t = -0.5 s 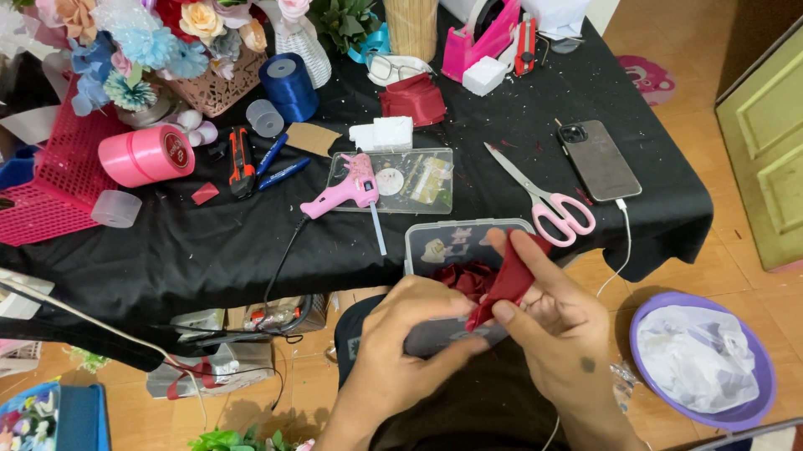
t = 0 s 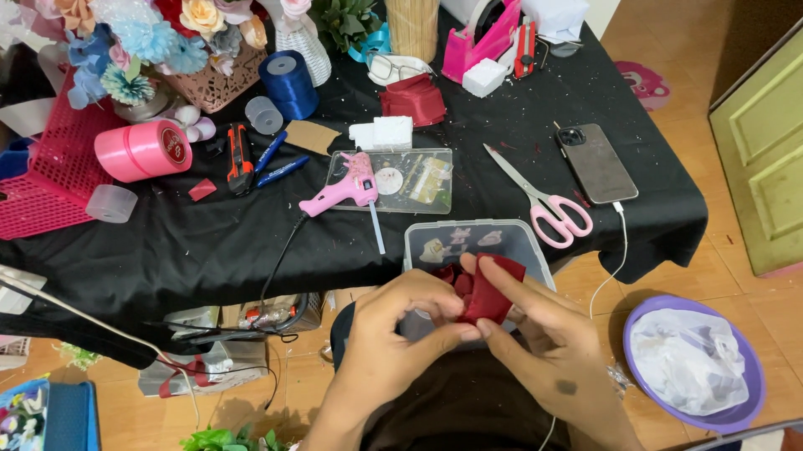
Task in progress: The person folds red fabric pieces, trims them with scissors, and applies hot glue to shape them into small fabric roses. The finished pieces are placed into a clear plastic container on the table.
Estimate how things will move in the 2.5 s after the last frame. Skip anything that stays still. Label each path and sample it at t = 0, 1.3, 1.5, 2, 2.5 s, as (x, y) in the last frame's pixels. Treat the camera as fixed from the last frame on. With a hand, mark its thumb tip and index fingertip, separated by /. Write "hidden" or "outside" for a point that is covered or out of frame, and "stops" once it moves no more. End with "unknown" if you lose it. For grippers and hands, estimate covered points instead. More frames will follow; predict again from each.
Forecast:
red fabric piece: (491, 291) (455, 316) (458, 315) (457, 301) (454, 292)
left hand: (477, 327)/(461, 309) (429, 301)/(445, 302) (443, 304)/(452, 315) (483, 334)/(468, 275) (471, 310)/(456, 266)
right hand: (480, 329)/(481, 262) (498, 325)/(484, 313) (489, 340)/(484, 327) (488, 310)/(520, 299) (486, 310)/(509, 296)

